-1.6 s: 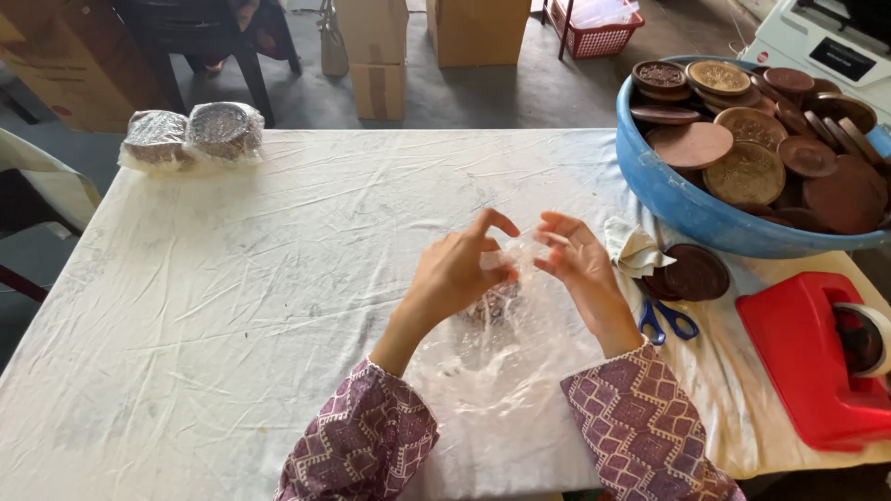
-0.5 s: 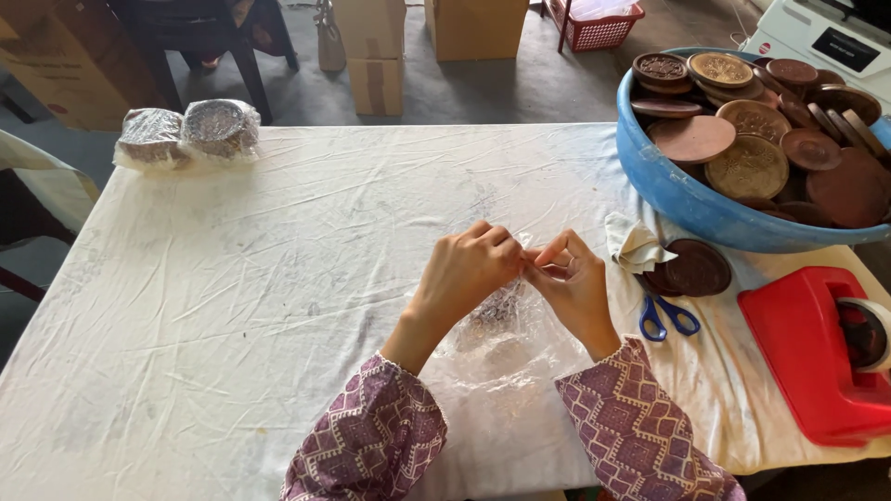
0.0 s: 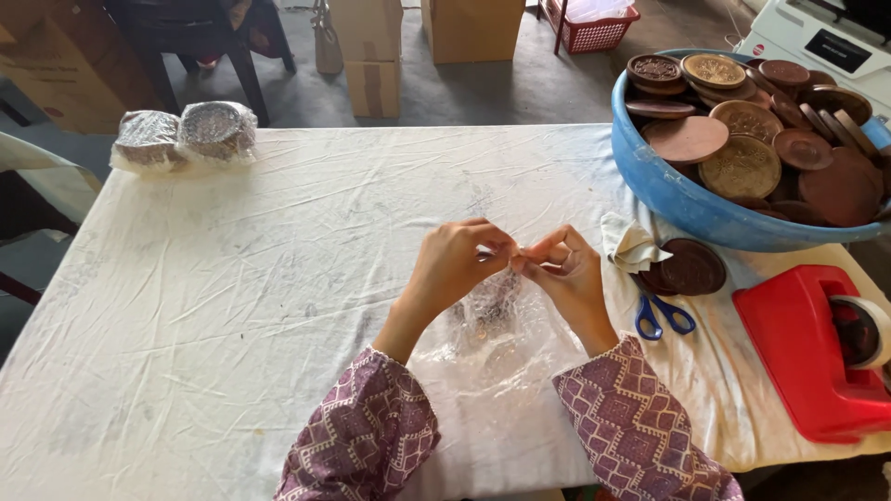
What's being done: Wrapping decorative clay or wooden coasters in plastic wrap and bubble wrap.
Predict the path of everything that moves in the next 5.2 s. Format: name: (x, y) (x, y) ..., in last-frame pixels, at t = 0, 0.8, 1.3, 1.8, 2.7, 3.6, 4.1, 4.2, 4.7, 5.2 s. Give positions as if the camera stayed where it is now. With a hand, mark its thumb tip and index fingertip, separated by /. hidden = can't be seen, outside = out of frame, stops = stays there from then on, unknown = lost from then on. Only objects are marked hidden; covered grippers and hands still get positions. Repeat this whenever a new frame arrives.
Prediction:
clear bubble wrap sheet: (496, 338) (489, 332) (491, 335) (490, 336) (485, 331) (486, 331) (482, 321) (490, 334) (493, 338) (486, 336)
left hand: (510, 252)/(510, 248) (496, 225)/(492, 223) (510, 241)/(506, 244) (512, 258)/(500, 253) (495, 235)/(495, 236) (492, 242)/(497, 241) (491, 223)/(486, 226) (495, 239)/(491, 215) (513, 258)/(511, 248) (499, 242)/(504, 234)
right hand: (520, 260)/(538, 251) (518, 258)/(538, 254) (514, 260)/(534, 264) (512, 265)/(530, 265) (506, 267)/(526, 274) (513, 259)/(533, 268) (521, 256)/(542, 255) (523, 256)/(539, 250) (517, 260)/(522, 243) (517, 263)/(519, 251)

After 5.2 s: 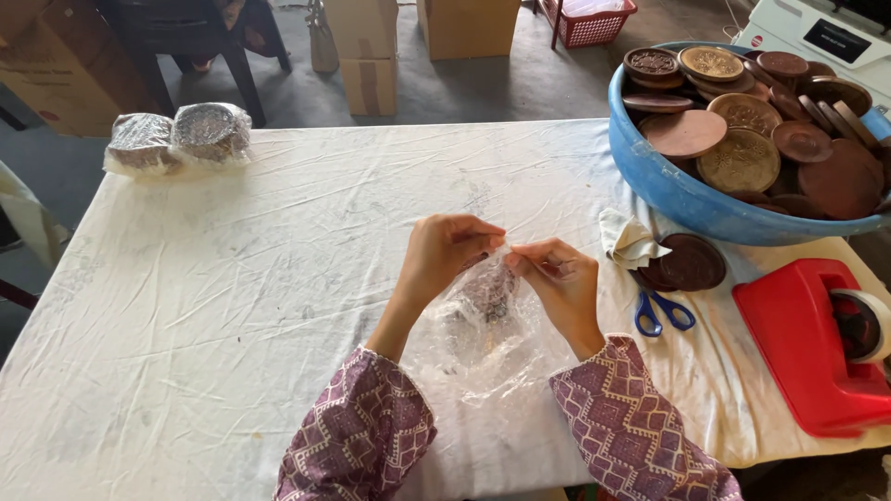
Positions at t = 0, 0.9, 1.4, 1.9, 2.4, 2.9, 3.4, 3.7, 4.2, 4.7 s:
clear bubble wrap sheet: (484, 334) (486, 321) (487, 335) (480, 319) (487, 341) (493, 344) (497, 347) (495, 345) (496, 348) (511, 340)
left hand: (496, 239)/(501, 231) (480, 225)/(481, 192) (504, 229)/(481, 209) (440, 197)/(389, 177) (450, 211)/(471, 218) (508, 253)/(501, 251) (486, 272)/(479, 276) (498, 262)/(491, 262) (518, 255)/(510, 250) (512, 266)/(504, 263)
right hand: (515, 260)/(516, 249) (529, 248)/(532, 243) (523, 250)/(524, 238) (529, 262)/(537, 253) (511, 261)/(517, 247) (524, 247)/(528, 247) (564, 224)/(562, 227) (527, 244)/(530, 243) (538, 238)/(537, 245) (595, 217)/(594, 223)

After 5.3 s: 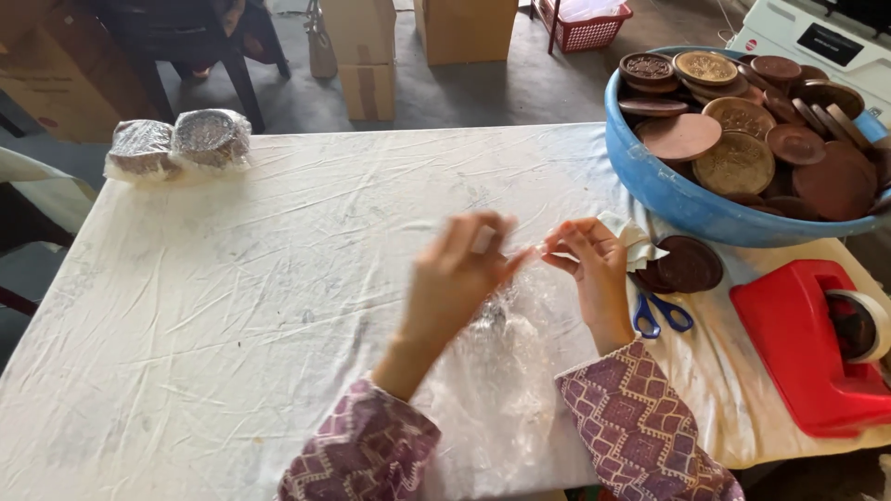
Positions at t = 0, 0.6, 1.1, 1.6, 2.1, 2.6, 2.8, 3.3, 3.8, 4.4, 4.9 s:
clear bubble wrap sheet: (501, 362) (508, 380) (508, 384) (510, 381) (492, 364) (495, 367) (495, 362) (481, 377) (488, 379) (465, 374) (472, 390)
left hand: (527, 246)/(496, 217) (520, 275)/(502, 274) (526, 281)/(508, 282) (550, 282)/(508, 259) (524, 256)/(516, 258) (505, 242)/(494, 242) (483, 221)/(471, 225) (509, 242)/(510, 247) (513, 235)/(509, 228) (484, 222)/(473, 225) (512, 250)/(508, 251)
right hand: (571, 227)/(566, 234) (554, 234)/(548, 240) (546, 242)/(538, 247) (577, 227)/(580, 237) (528, 247)/(517, 230) (510, 272)/(515, 260) (528, 261)/(541, 253) (510, 288)/(527, 271) (516, 267)/(510, 258) (502, 268)/(501, 264) (499, 275)/(491, 274)

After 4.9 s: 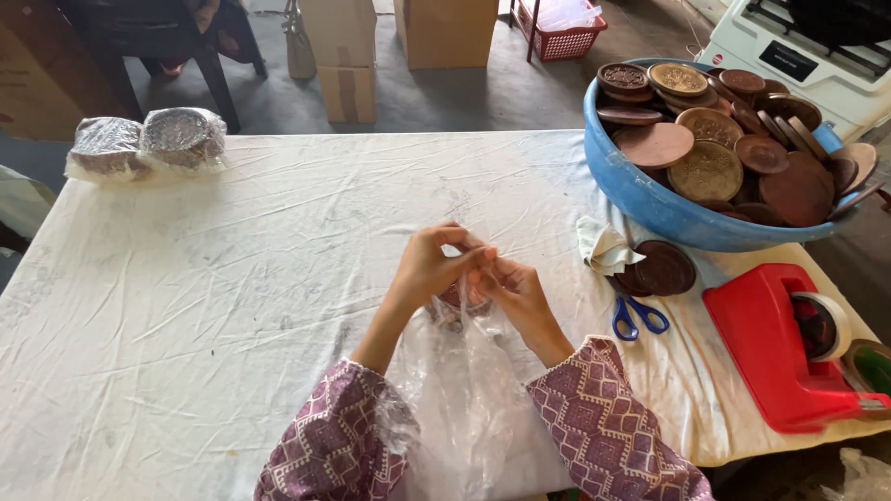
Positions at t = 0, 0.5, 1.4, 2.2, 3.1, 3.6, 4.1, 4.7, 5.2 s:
clear bubble wrap sheet: (452, 390) (460, 415) (452, 418) (481, 398) (502, 424) (502, 424) (485, 429) (431, 299) (435, 309)
left hand: (490, 250)/(486, 251) (364, 179)/(366, 195) (488, 287)/(483, 283) (450, 303)/(429, 275) (506, 345)/(502, 305) (504, 341)/(503, 305) (483, 349)/(460, 332) (435, 196)/(428, 201) (436, 209)/(426, 200)
right hand: (478, 275)/(470, 275) (436, 324)/(439, 335) (440, 330)/(437, 316) (474, 302)/(470, 290) outside outside (526, 370)/(536, 335) (516, 200)/(501, 201) (485, 271)/(476, 226)

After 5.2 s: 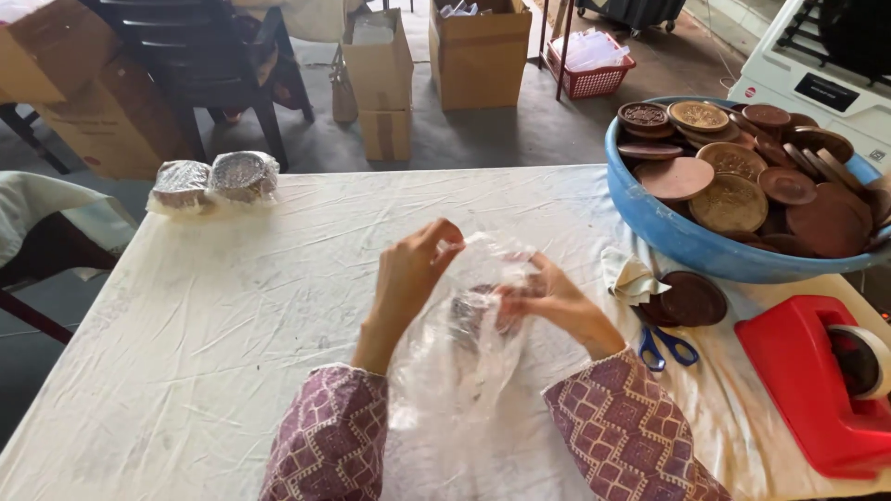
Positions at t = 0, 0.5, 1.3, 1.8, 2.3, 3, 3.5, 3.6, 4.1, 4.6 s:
clear bubble wrap sheet: (459, 341) (511, 294) (485, 335) (481, 335) (490, 345) (482, 358) (492, 356) (495, 355) (510, 353) (476, 344)
left hand: (463, 247)/(454, 239) (562, 394)/(546, 325) (498, 277)/(481, 274) (497, 270)/(473, 276) (500, 305)/(490, 246) (503, 313)/(489, 261) (525, 292)/(484, 241) (518, 287)/(485, 245) (533, 304)/(496, 255) (475, 279)/(465, 286)
right hand: (508, 306)/(501, 263) (572, 245)/(576, 230) (511, 299)/(516, 266) (510, 300)/(510, 284) (515, 301)/(516, 270) (510, 299)/(504, 288) (519, 279)/(517, 265) (519, 278)/(518, 266) (547, 258)/(538, 262) (556, 254)/(547, 255)

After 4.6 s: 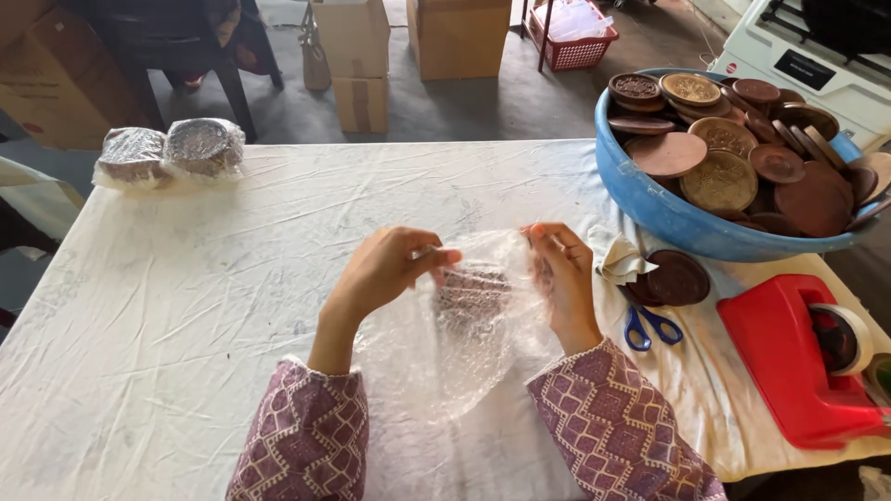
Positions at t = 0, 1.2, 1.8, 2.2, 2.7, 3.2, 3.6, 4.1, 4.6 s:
clear bubble wrap sheet: (459, 323) (469, 355) (468, 361) (468, 363) (466, 368) (465, 379) (499, 379) (502, 396) (494, 387)
blue-handled scissors: (645, 319) (645, 319) (645, 319) (645, 319) (645, 319) (645, 319) (642, 313) (654, 346) (677, 305)
left hand: (457, 256)/(447, 263) (474, 245)/(476, 229) (478, 249)/(479, 245) (484, 272)/(465, 209) (499, 288)/(489, 227) (506, 296)/(511, 272) (517, 285)/(509, 279) (516, 292)/(517, 288) (510, 286)/(508, 274)
right hand: (541, 230)/(531, 230) (513, 256)/(512, 242) (496, 270)/(496, 248) (496, 264)/(496, 254) (501, 268)/(502, 267) (533, 285)/(521, 222) (634, 337)/(664, 322) (660, 376)/(692, 362) (673, 338)/(663, 313)

